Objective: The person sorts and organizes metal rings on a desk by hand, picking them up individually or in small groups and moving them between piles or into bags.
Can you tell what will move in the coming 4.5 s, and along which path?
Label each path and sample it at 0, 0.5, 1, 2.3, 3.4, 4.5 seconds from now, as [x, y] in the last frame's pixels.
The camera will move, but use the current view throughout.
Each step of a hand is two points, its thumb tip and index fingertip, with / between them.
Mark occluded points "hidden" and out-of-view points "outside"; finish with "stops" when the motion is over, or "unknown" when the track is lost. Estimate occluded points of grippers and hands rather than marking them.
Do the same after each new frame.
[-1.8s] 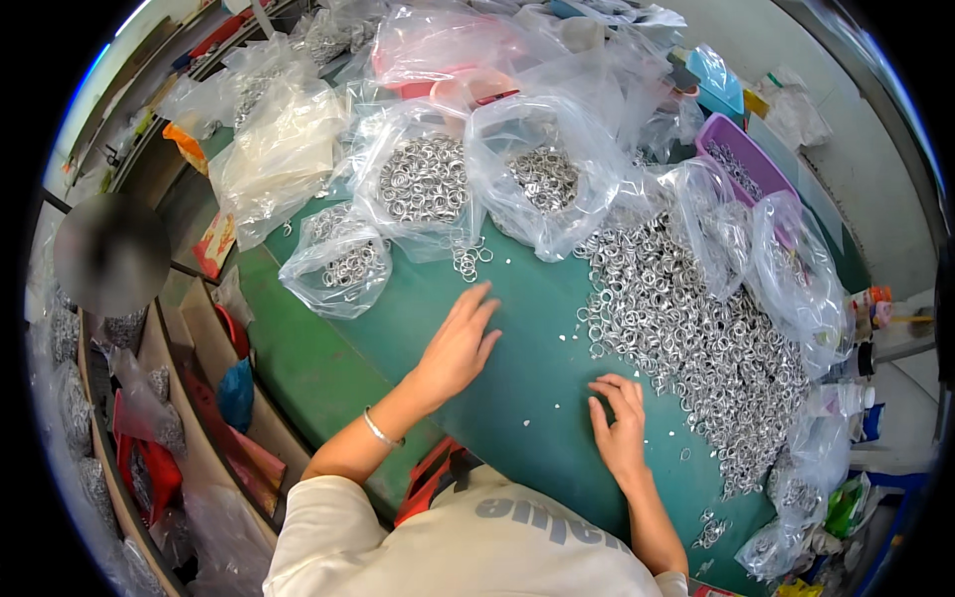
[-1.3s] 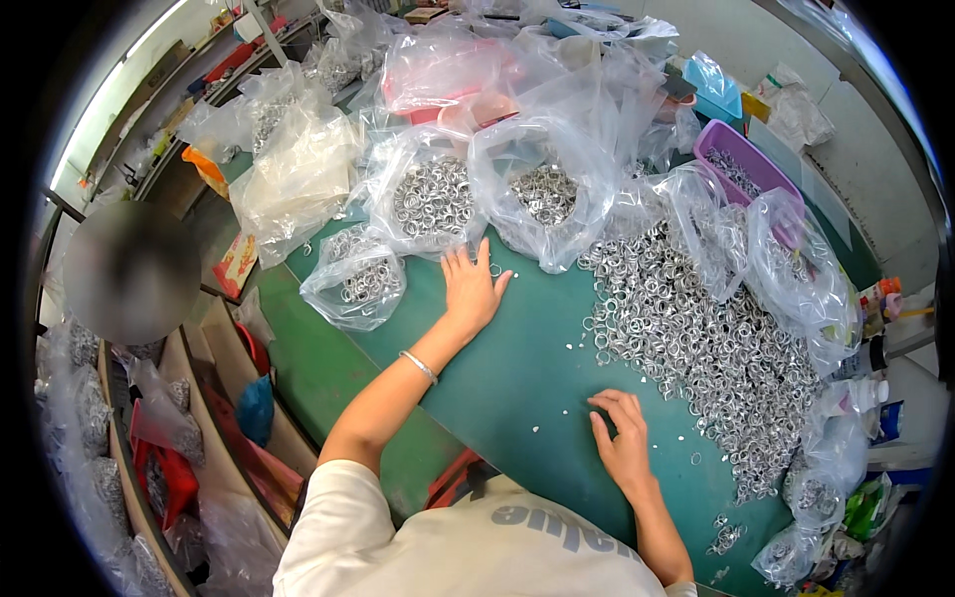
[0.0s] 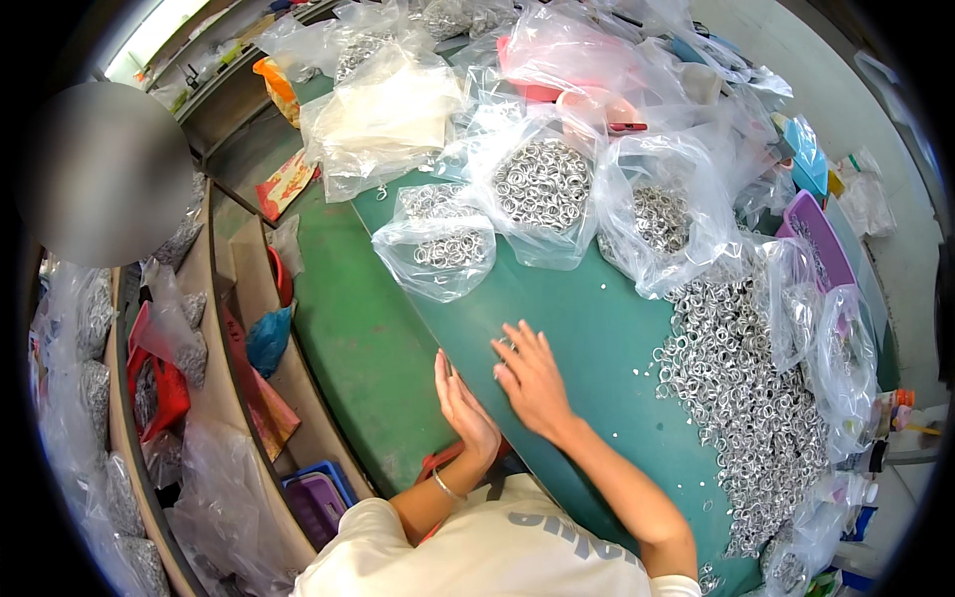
small bunch of silver rings: [507, 374] [480, 410] [566, 411] [775, 293] hidden hidden
clear plastic bag of rings: [788, 301] [788, 301] [788, 301] [788, 301] [785, 284] [783, 253]
left hand: [449, 379]/[439, 353] [460, 393]/[460, 362] [555, 386]/[579, 364] [770, 255]/[776, 260] [745, 248]/[752, 212] [728, 196]/[740, 192]
right hand: [495, 369]/[496, 343] [490, 400]/[468, 387] [546, 401]/[548, 374] [791, 298]/[804, 284] [796, 307]/[799, 301] [813, 270]/[808, 269]

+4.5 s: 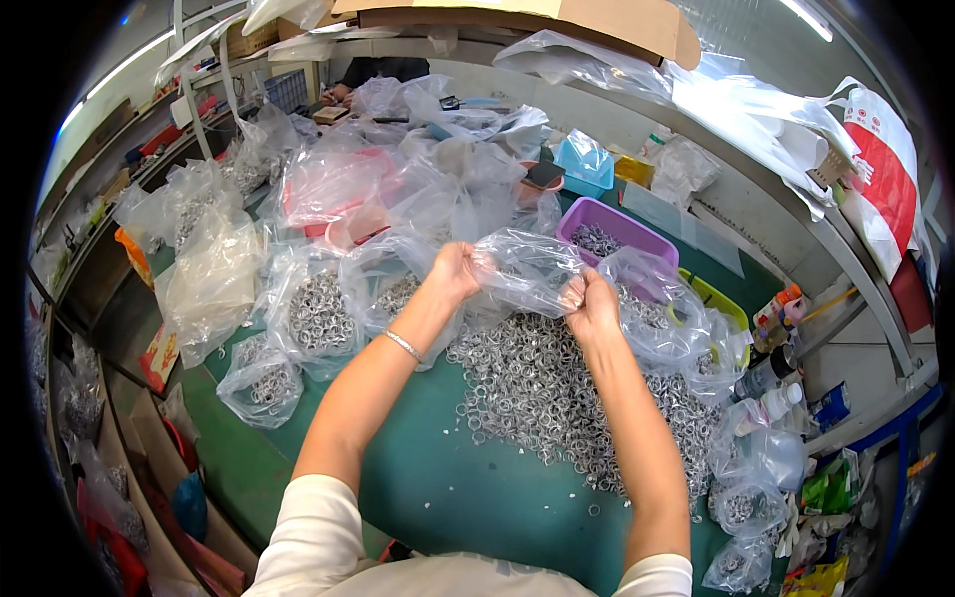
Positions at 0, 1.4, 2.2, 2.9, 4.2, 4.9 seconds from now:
small bunch of silver rings: [660, 566] [660, 566] [660, 566] [660, 566] [613, 561] [600, 567]
left hand: [477, 250]/[490, 240] [483, 244]/[481, 240] [546, 404]/[558, 384] [542, 435]/[554, 411] [591, 574]/[601, 573] outside
right hand: [581, 267]/[574, 270] [547, 326]/[546, 319] [583, 454]/[589, 435] [640, 512]/[668, 496] [596, 567]/[619, 549] [592, 572]/[601, 561]

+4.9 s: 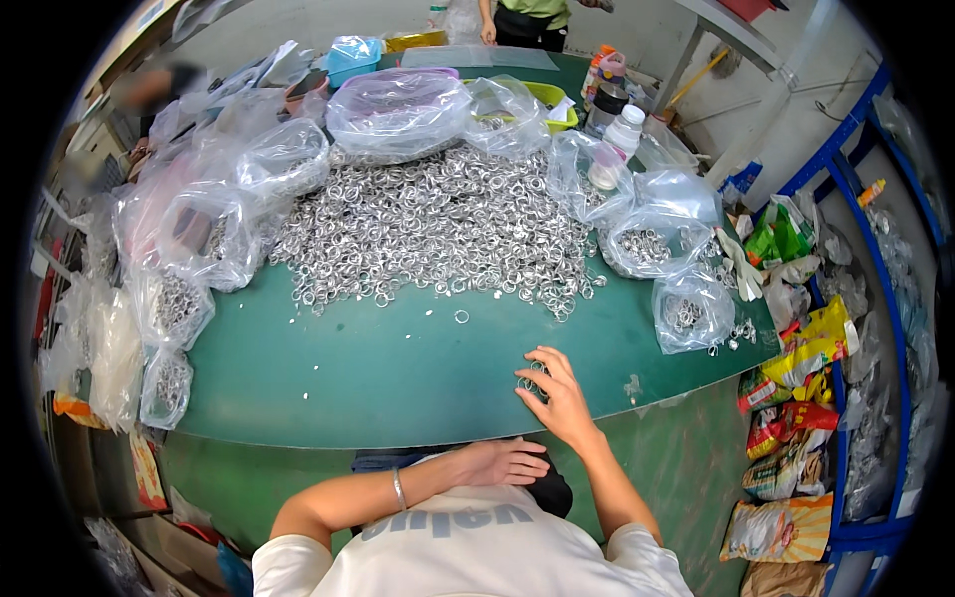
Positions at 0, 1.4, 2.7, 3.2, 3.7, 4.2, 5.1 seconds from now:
small bunch of silver rings: [530, 384] [500, 460] [483, 115] hidden hidden hidden hidden
left hand: [524, 439]/[543, 452] [511, 434]/[520, 451] [474, 100]/[489, 103] [500, 119]/[514, 120] [543, 262]/[556, 222] [521, 281]/[539, 233] [494, 286]/[500, 253]
right hand: [521, 393]/[521, 375] [520, 447]/[517, 443] [569, 382]/[568, 371] [573, 383]/[570, 375] [568, 269]/[590, 254] [522, 277]/[555, 254] [524, 284]/[539, 268]

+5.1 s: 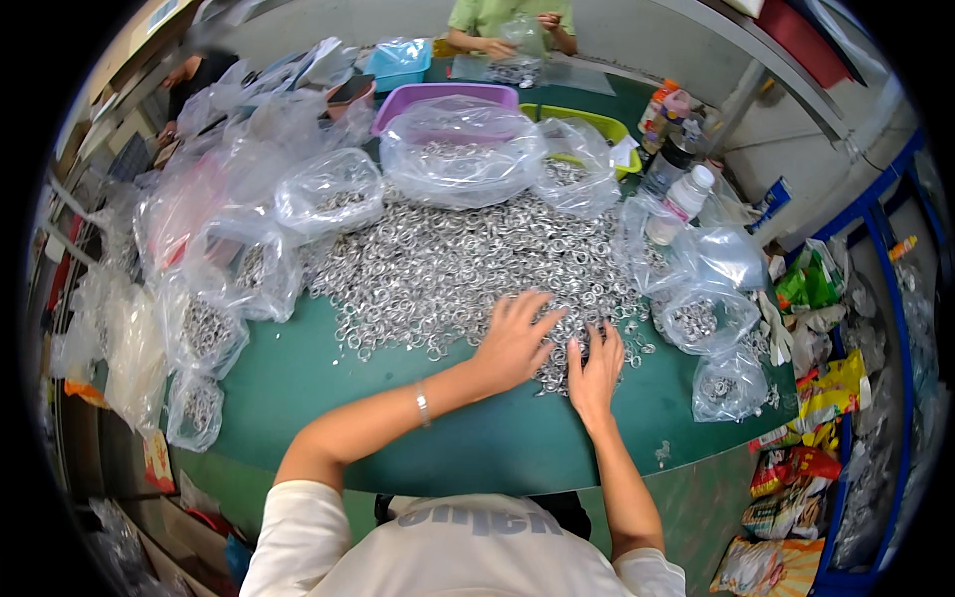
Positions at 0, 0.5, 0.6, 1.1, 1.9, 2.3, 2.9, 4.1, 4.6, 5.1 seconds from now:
left hand: [546, 347]/[556, 314] [528, 365]/[533, 332] [516, 367]/[522, 335] [533, 366]/[544, 340] [409, 389]/[424, 367] [480, 404]/[494, 376] [432, 403]/[444, 372] [444, 438]/[452, 416] [454, 446]/[463, 427] [450, 446]/[458, 434]
right hand: [574, 345]/[590, 328] [533, 361]/[549, 338] [519, 363]/[535, 339] [540, 367]/[565, 340] [449, 408]/[444, 389] [534, 359]/[516, 341] [509, 401]/[503, 396] [465, 419]/[447, 427] [474, 432]/[464, 434] [468, 435]/[449, 433]

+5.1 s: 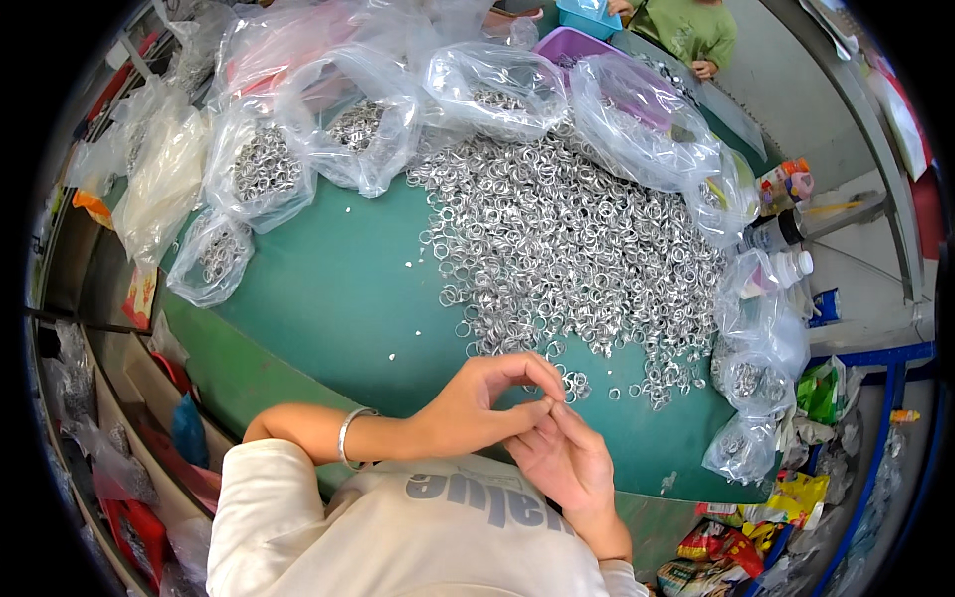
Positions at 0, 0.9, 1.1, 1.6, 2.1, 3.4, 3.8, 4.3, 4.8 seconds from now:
tangled cluster of silver rings: hidden hidden hidden [597, 352] [582, 373] [491, 351] [499, 351] [499, 349] [507, 361]
left hand: [544, 411]/[557, 402] [474, 348]/[493, 329] [463, 328]/[474, 302] [431, 306]/[442, 279] [424, 318]/[445, 297] [469, 331]/[479, 326] [476, 338]/[486, 334] [473, 337]/[486, 327] [482, 361]/[485, 341]
right hand: [560, 405]/[540, 396] [589, 372]/[594, 362] [592, 370]/[596, 359] [590, 359]/[596, 353] [563, 374]/[563, 352] [482, 356]/[493, 342] [496, 352]/[496, 347] [516, 350]/[509, 346] [516, 362]/[501, 349]

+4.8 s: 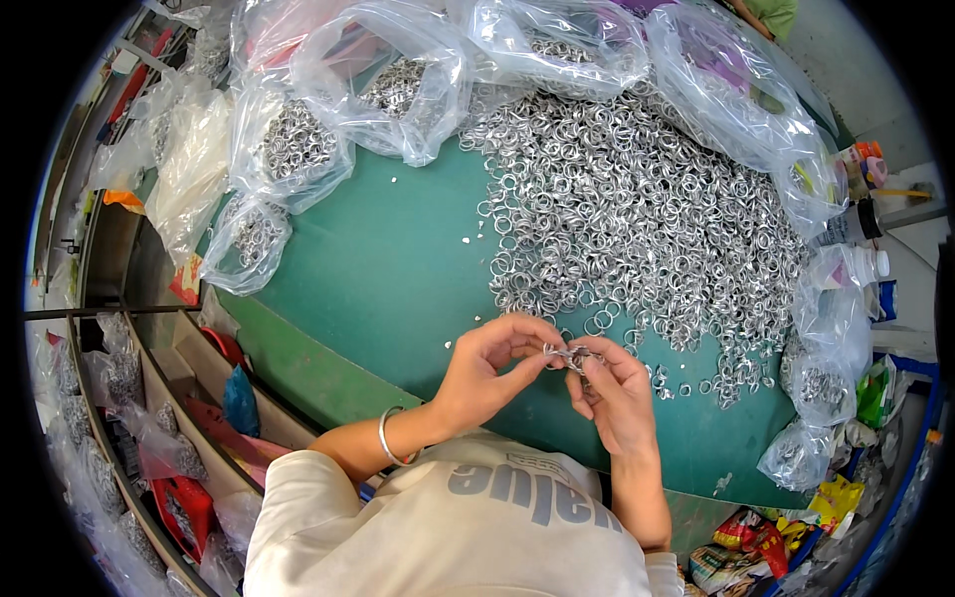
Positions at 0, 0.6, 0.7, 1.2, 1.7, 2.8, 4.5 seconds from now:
tangled cluster of silver rings: [576, 358] [591, 370] [591, 370] [598, 361] [604, 373] [588, 357] [594, 380]
left hand: [548, 358]/[553, 336] [551, 375]/[568, 352] [552, 377]/[568, 358] [547, 345]/[556, 308] [571, 375]/[593, 341] [567, 363]/[581, 336] [577, 373]/[593, 353]
right hand: [585, 358]/[569, 341] [592, 378]/[586, 356] [591, 379]/[587, 356] [597, 367]/[592, 345] [586, 380]/[592, 342] [586, 376]/[596, 363] [603, 374]/[592, 370]

